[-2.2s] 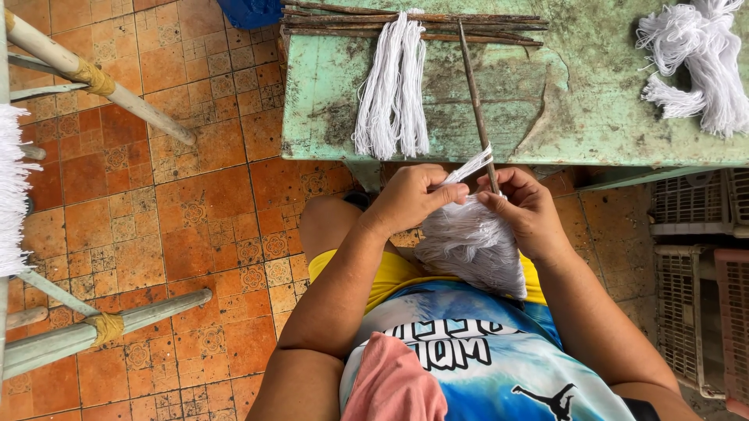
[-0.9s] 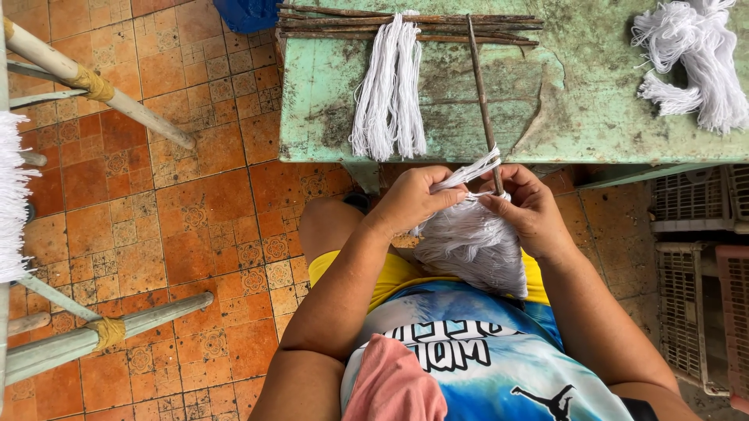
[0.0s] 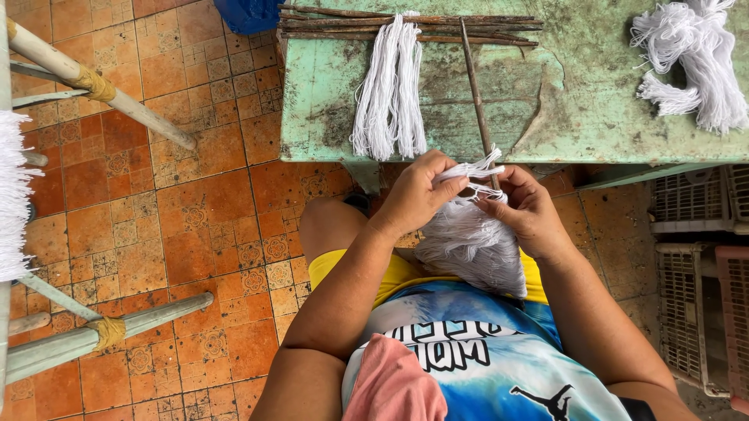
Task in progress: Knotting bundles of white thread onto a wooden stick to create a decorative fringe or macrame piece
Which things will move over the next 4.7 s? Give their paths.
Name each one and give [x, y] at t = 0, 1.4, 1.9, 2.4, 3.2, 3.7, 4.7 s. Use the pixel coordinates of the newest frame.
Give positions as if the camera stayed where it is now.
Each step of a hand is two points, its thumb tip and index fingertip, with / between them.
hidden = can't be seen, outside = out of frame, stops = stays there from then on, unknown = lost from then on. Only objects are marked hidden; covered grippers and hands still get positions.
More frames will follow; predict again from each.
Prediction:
pointed dark wooden stick: [479, 109] [480, 107] [481, 106] [488, 106] [491, 120] [494, 125] [471, 140]
large white thread bundle: [472, 243] [472, 244] [471, 243] [477, 241] [491, 212] [484, 223] [480, 250]
long dark wooden stick: hidden hidden hidden outside outside outside [353, 52]
small white thread bunch: [470, 171] [472, 173] [469, 177] [465, 172] [477, 165] [482, 173] [478, 191]
left hand: [465, 178]/[458, 177] [468, 185]/[464, 196] [475, 199]/[467, 198] [450, 189]/[449, 201] outside outside [342, 41]/[342, 38]
right hand: [474, 204]/[484, 182] [478, 206]/[482, 192] [477, 202]/[481, 191] [485, 183]/[490, 190] [509, 159]/[494, 124] [513, 170]/[484, 135] [490, 191]/[457, 169]

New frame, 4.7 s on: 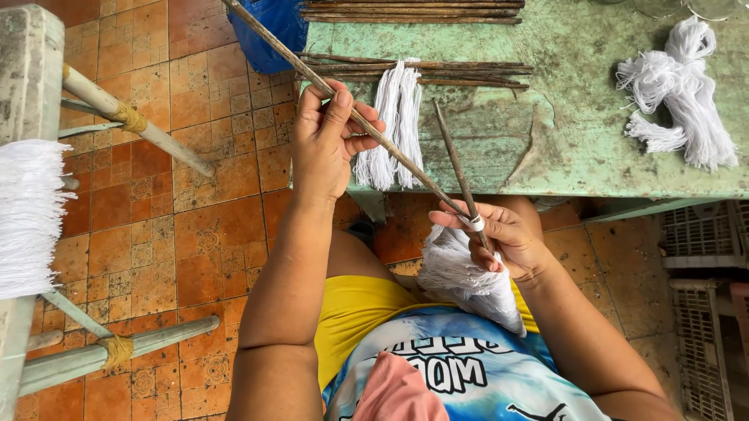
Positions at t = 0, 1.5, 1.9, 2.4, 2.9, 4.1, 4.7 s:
pointed dark wooden stick: [461, 178] [482, 182] [504, 148] [513, 147] [481, 146] stops
large white thread bundle: [470, 281] [475, 275] [479, 266] [482, 253] [473, 262] [474, 271] [473, 269]
long dark wooden stick: [345, 108] [343, 88] [398, 53] [416, 57] hidden hidden hidden
small white thread bunch: [470, 225] [293, 148] [380, 148] [426, 124] stops
left hand: [341, 94]/[342, 91] [260, 171]/[264, 155] [348, 62]/[355, 55] [417, 87]/[414, 97] [477, 228]/[474, 222] [468, 217]/[467, 217] [463, 202]/[463, 206]
right hand: [479, 225]/[449, 204] [483, 213]/[486, 183] [498, 216]/[498, 213] [516, 202]/[510, 210] [492, 212]/[483, 215] [476, 225]/[476, 216] [478, 229]/[476, 216]

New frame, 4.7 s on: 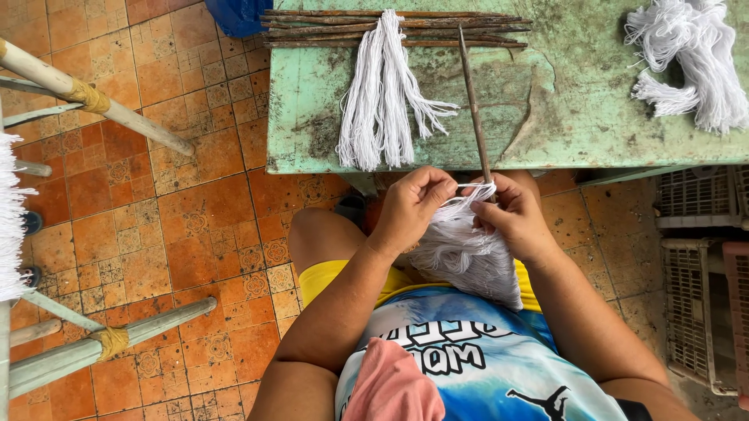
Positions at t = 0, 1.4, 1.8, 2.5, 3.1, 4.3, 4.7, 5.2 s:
left hand: [454, 180]/[454, 183] [460, 201]/[457, 198] [452, 191]/[457, 192] [464, 206]/[458, 195] [460, 206]/[456, 202] [459, 200]/[451, 204] [455, 195]/[451, 205] [453, 198]/[448, 203]

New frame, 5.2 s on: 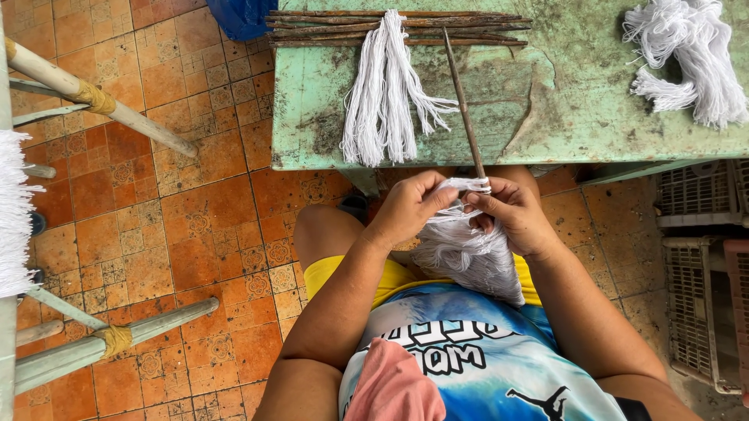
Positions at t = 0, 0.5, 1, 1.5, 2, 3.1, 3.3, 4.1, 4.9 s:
pointed dark wooden stick: [466, 116] [466, 115] [468, 114] [467, 112] [454, 115] [463, 110] [458, 113] [477, 116] [490, 113]
large white thread bundle: [468, 251] [469, 251] [469, 250] [467, 249] [466, 250] [466, 248] [465, 248] [481, 224] [478, 215]
small white thread bunch: [466, 185] [468, 182] [466, 183] [466, 184] [458, 171] [464, 177] [457, 171] [453, 112] [451, 120]
left hand: [455, 191]/[450, 197] [455, 184]/[450, 193] [458, 200]/[454, 199] [460, 203]/[449, 207] [447, 166]/[447, 184] [458, 186]/[449, 194] [455, 176]/[446, 180] [318, 2]/[323, 5] outside
right hand: [468, 198]/[468, 197] [468, 205]/[472, 194] [463, 210]/[472, 193] [469, 198]/[475, 188] [461, 204]/[468, 190] [463, 203]/[471, 183] [458, 206]/[466, 187] [492, 163]/[478, 126] [505, 159]/[484, 132]

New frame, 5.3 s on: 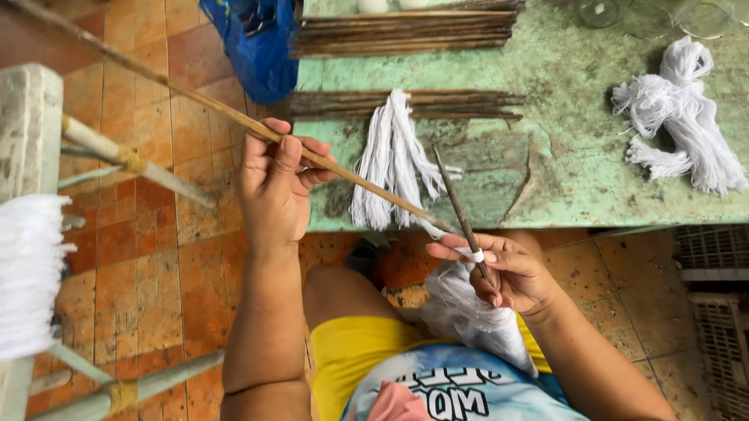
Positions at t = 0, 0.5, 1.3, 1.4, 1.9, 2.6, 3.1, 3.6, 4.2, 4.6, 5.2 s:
pointed dark wooden stick: [463, 219] [452, 249] [463, 282] [399, 297] [508, 193] [527, 175] [484, 181] [472, 184] stops
large white thread bundle: [475, 312] [463, 342] [464, 346] [470, 369] [484, 321] [491, 307] [478, 314] [473, 321] stops
long light brown wooden stick: [234, 115] [250, 204] [414, 274] [438, 218] [342, 161] [401, 88] [403, 107] stops
small white thread bunch: [442, 236] [440, 277] [446, 269] [408, 248] [275, 243] [380, 148] [371, 160] stops
left hand: [289, 141]/[285, 128] [273, 184]/[273, 170] [335, 259]/[358, 249] [283, 248]/[298, 233] [196, 187]/[222, 172] [358, 72]/[362, 84] [465, 260]/[474, 240] [478, 284]/[479, 265] [456, 261]/[459, 259] [456, 256]/[456, 257] [462, 267]/[461, 260]
right hand: [487, 261]/[445, 240] [476, 288]/[433, 263] [472, 292]/[439, 239] [432, 338]/[409, 257] [509, 253]/[504, 235] [522, 252]/[522, 246] [494, 258]/[495, 258] [487, 258]/[478, 255] [474, 269]/[479, 255] [474, 268]/[478, 250] [470, 272]/[475, 249]

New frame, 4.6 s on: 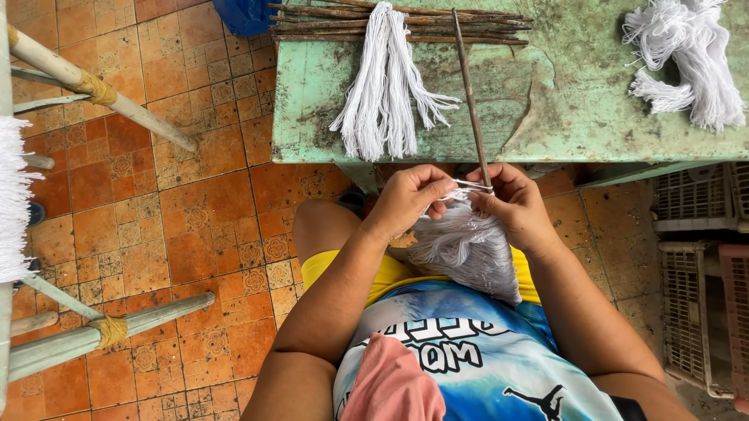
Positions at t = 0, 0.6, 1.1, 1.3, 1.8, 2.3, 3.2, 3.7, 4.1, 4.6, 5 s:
right hand: [470, 197]/[475, 180] [466, 199]/[472, 177] [466, 200]/[473, 176] [465, 205]/[472, 178] [468, 207]/[472, 177] [470, 203]/[471, 186] [467, 186]/[469, 189] [473, 182]/[470, 188] [463, 194]/[464, 188] [462, 196]/[463, 191] [461, 199]/[465, 195]

